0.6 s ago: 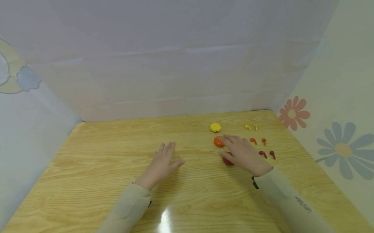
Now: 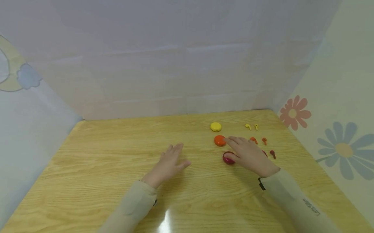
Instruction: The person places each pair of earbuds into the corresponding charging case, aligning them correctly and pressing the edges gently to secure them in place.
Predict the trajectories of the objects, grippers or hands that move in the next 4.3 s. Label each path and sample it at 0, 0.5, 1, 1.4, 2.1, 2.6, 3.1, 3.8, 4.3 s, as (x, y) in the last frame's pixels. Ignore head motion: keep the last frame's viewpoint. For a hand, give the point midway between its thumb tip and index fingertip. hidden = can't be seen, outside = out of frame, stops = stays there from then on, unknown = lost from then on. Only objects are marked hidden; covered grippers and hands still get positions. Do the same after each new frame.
left hand: (190, 154) (194, 154) (199, 153) (204, 154) (210, 154) (214, 155) (219, 156) (223, 156) (227, 157)
right hand: (229, 148) (232, 151) (235, 152) (237, 153) (238, 153) (238, 153) (240, 154) stops

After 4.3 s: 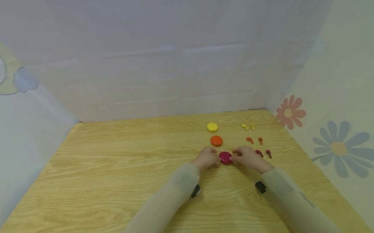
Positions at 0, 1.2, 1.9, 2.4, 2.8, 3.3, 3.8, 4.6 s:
magenta round charging case: (226, 158) (226, 157) (226, 153) (223, 151) (221, 151) (219, 152) (216, 152) (213, 151)
left hand: (223, 157) (228, 157) (229, 154) (226, 152) (224, 152) (222, 152) (219, 152) (215, 151)
right hand: (235, 156) (233, 157) (233, 153) (230, 152) (227, 152) (226, 152) (224, 153) (220, 152)

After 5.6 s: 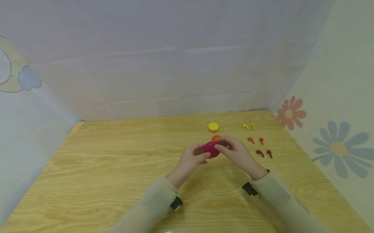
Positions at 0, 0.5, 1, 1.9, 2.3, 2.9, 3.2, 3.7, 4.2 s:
magenta round charging case: (212, 150) (211, 149) (209, 150) (205, 150) (203, 149) stops
left hand: (214, 149) (213, 149) (211, 149) (206, 149) (204, 149) (203, 150) (204, 152) (203, 152) (201, 152)
right hand: (219, 145) (217, 145) (215, 145) (210, 145) (208, 144) (208, 142) (208, 142) (210, 141) (223, 140)

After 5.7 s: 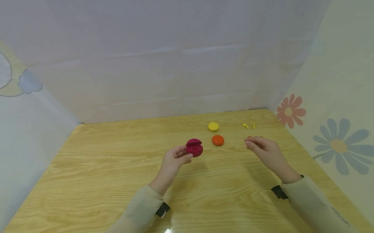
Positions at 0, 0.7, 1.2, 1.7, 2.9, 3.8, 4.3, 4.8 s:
magenta round charging case: (195, 148) (193, 148) (191, 148) (191, 148) (190, 149) stops
right hand: (250, 143) (258, 144) (262, 146) (265, 148) (268, 154) stops

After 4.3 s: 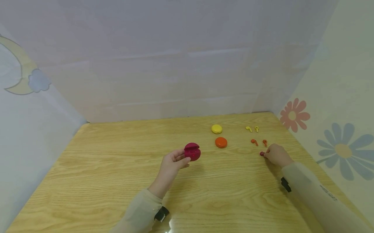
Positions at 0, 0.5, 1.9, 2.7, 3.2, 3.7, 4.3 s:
magenta earbud: (262, 154) (263, 154) (253, 151) (245, 150) (240, 150) (234, 150) (224, 150)
right hand: (271, 157) (271, 158) (259, 156) (252, 154) (246, 155) (239, 155) (229, 155)

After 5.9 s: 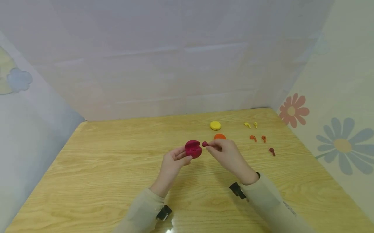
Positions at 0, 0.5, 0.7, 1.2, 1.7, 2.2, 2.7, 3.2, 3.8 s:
magenta earbud: (205, 144) (201, 144) (198, 144) (193, 145) (191, 146) (189, 148) stops
right hand: (211, 149) (206, 148) (204, 148) (199, 148) (197, 149) (196, 152) (196, 151) (196, 151) (207, 149)

